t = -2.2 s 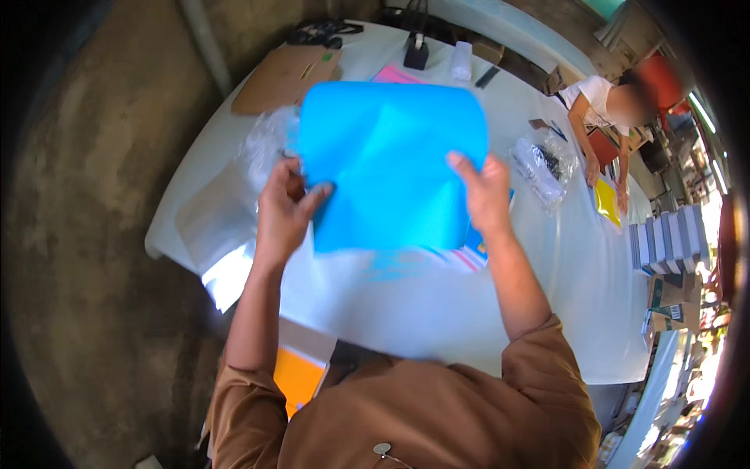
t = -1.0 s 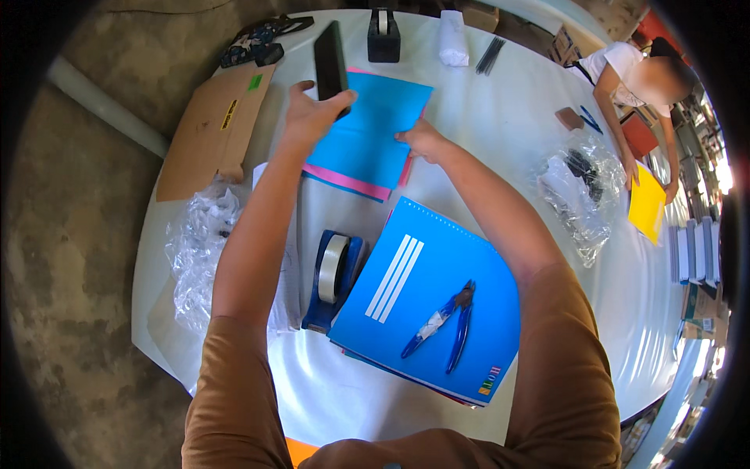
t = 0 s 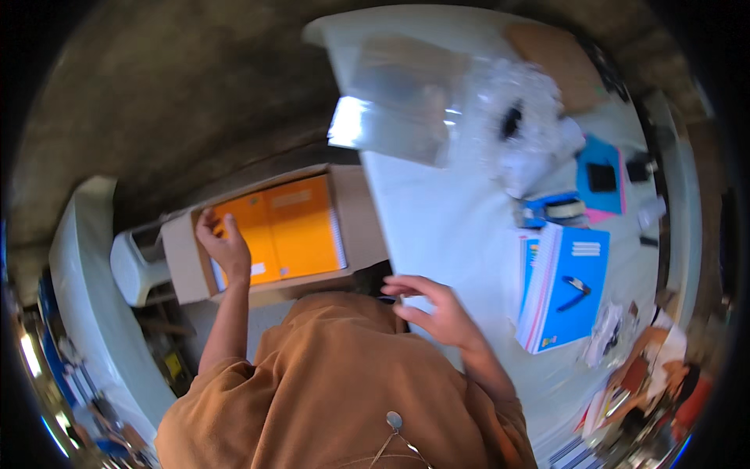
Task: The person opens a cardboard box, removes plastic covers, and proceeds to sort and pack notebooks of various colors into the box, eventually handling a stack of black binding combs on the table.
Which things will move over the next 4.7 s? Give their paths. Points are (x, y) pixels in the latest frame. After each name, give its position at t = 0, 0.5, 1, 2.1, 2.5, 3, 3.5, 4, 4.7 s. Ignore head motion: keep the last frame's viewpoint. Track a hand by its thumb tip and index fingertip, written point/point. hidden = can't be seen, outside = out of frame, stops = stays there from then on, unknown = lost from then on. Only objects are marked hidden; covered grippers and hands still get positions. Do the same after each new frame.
stack of orange spiral notebooks: (305, 226) (311, 227) (303, 232) (299, 225) (296, 225) (291, 228) (280, 236) (297, 228) (298, 228)
left hand: (234, 214)/(216, 206) (265, 255)/(247, 233) (277, 269)/(246, 235) (274, 266)/(242, 231) unknown
right hand: (403, 306)/(397, 277) (328, 222)/(354, 216) (321, 230)/(332, 228) (311, 236)/(343, 219) (298, 242)/(333, 222) (269, 255)/(307, 228) (259, 253)/(298, 229) (303, 228)/(336, 218) (304, 225)/(335, 217)

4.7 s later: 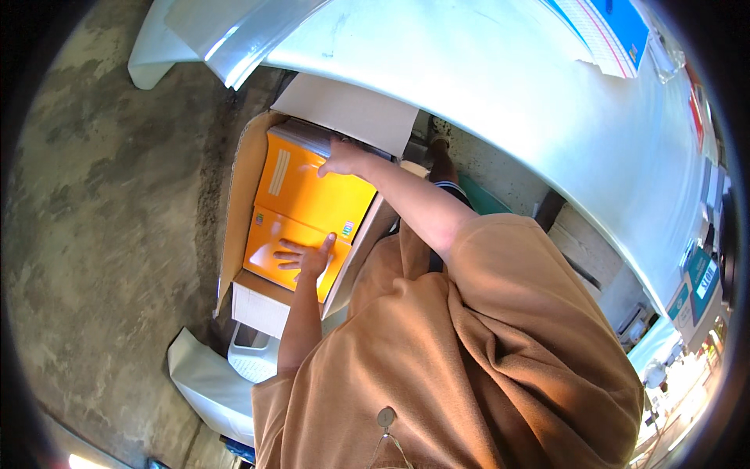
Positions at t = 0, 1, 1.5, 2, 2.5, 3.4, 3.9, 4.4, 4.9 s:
right hand: (318, 177)/(336, 141) (311, 214)/(317, 161) (325, 186)/(331, 139) (324, 174)/(331, 135) (313, 195)/(325, 148) (319, 166)/(333, 136) (319, 179)/(329, 143) (323, 169)/(336, 133) (322, 169)/(336, 131)

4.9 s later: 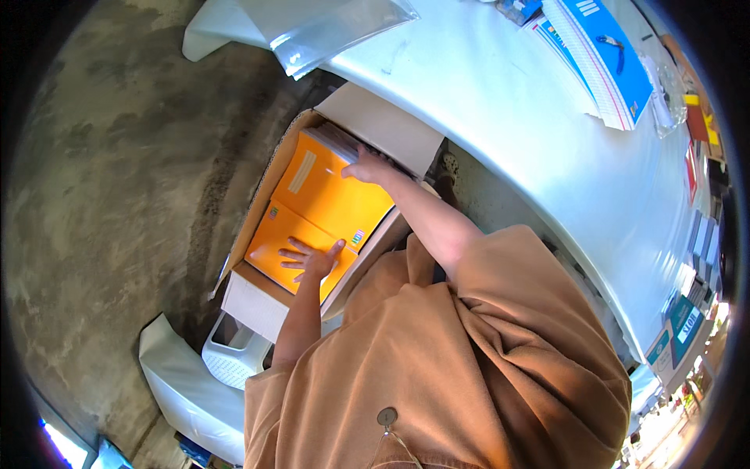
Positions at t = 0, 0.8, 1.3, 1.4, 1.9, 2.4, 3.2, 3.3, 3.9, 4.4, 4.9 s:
stack of orange spiral notebooks: (335, 188) (334, 195) (335, 191) (335, 192) (338, 191) (381, 165) (591, 129) (597, 121) (594, 58) (621, 4) (600, 37)
right hand: (343, 178)/(361, 147) (337, 197)/(352, 155) (341, 193)/(355, 154) (339, 194)/(356, 155) (359, 182)/(366, 165) (433, 160)/(410, 142) (600, 167)/(586, 133) (628, 161)/(612, 118) (630, 69)/(618, 53) unknown

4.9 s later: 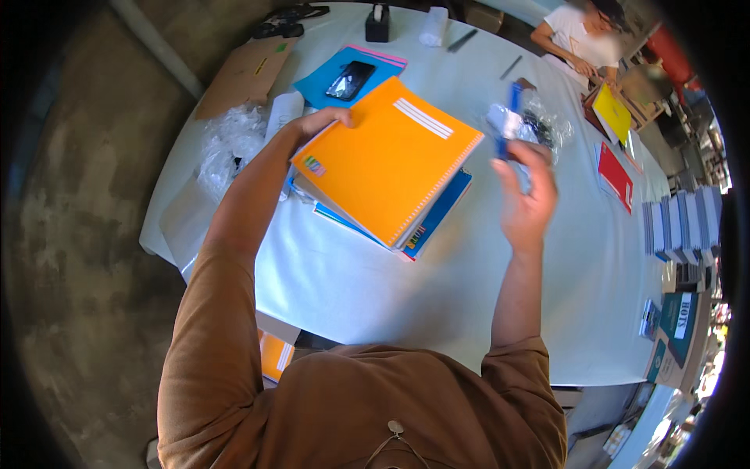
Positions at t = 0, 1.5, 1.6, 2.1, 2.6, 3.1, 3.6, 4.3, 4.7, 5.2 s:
blue-handled cutting pliers: (510, 123) (360, 159) (360, 159) (360, 159) (377, 150) (353, 163) stops
stack of orange spiral notebooks: (389, 161) (390, 157) (385, 156) (379, 167) stops
stack of orange spiral notebooks: (274, 355) (274, 355) (274, 355) (274, 355) (274, 355) (274, 355) (274, 355) (265, 347) (267, 351) (256, 362)
left hand: (351, 123)/(363, 127) (354, 102)/(330, 94) (355, 110)/(333, 109) (354, 152)/(332, 135) (389, 164)/(377, 136) (273, 326)/(256, 313) (254, 419)/(240, 431) (254, 416)/(242, 430) (252, 413)/(240, 428) (253, 409)/(236, 424)
right hand: (490, 161)/(500, 144) (487, 184)/(464, 158) (473, 183)/(452, 154) (423, 188)/(446, 165) unknown

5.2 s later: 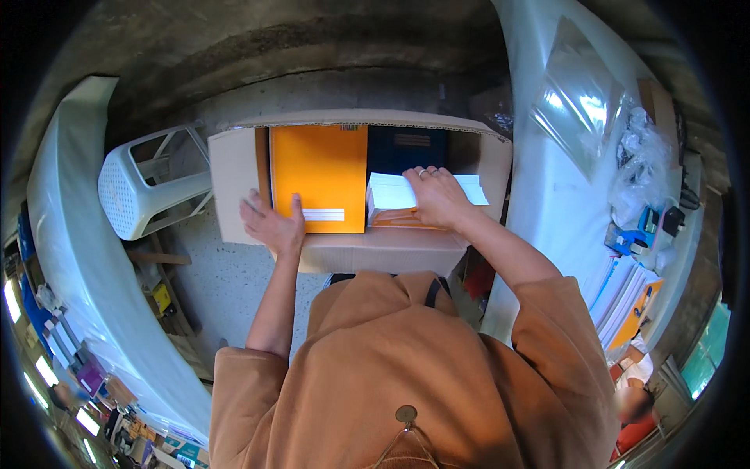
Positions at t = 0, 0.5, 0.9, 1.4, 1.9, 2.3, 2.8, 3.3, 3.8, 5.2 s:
blue-handled cutting pliers: (643, 305) (643, 305) (643, 305) (643, 305) (640, 301) (680, 269) (691, 330) (651, 322) (659, 328) hidden
stack of orange spiral notebooks: (422, 199) (449, 223) (534, 224) (589, 307) (613, 359) (636, 355) (645, 303) (634, 312) stops
left hand: (302, 199)/(256, 191) (419, 241)/(402, 203) (474, 202)/(465, 161) (605, 283)/(593, 247) (648, 310)/(656, 290) (692, 269)/(683, 258) (706, 331)/(709, 309) (645, 322)/(658, 314) (387, 198)/(377, 178) (249, 181)/(263, 176)
right hand: (418, 207)/(412, 181) (449, 235)/(448, 202) (614, 255)/(574, 214) (581, 350)/(586, 318) (598, 406)/(608, 389) (625, 393)/(631, 379) (651, 317)/(635, 316) (621, 344)/(624, 314) (551, 286)/(542, 260) (285, 222)/(334, 177)

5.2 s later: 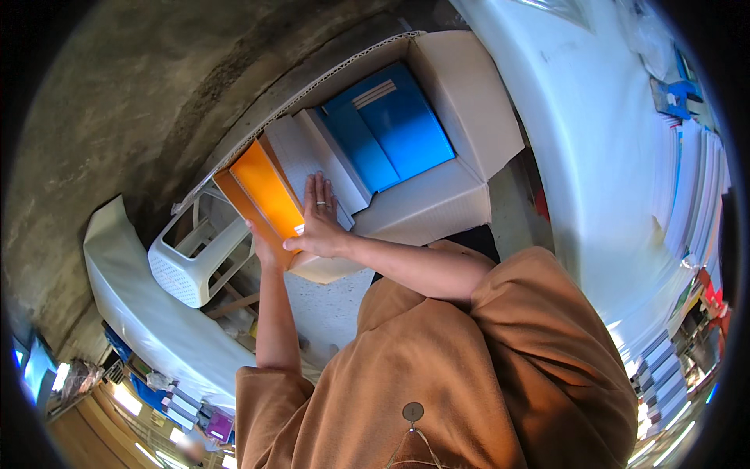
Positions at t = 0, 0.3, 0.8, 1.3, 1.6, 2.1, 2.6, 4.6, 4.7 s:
stack of orange spiral notebooks: (287, 185) (283, 184) (297, 180) (286, 186) (288, 185) (299, 186) (331, 168) (607, 226) (608, 223)
right hand: (287, 245)/(314, 178) (289, 236)/(315, 175) (300, 202)/(326, 154) (293, 224)/(317, 166) (295, 223)/(319, 166) (303, 190)/(329, 153) (328, 191)/(341, 162) (636, 282)/(652, 305) (636, 282)/(653, 302)

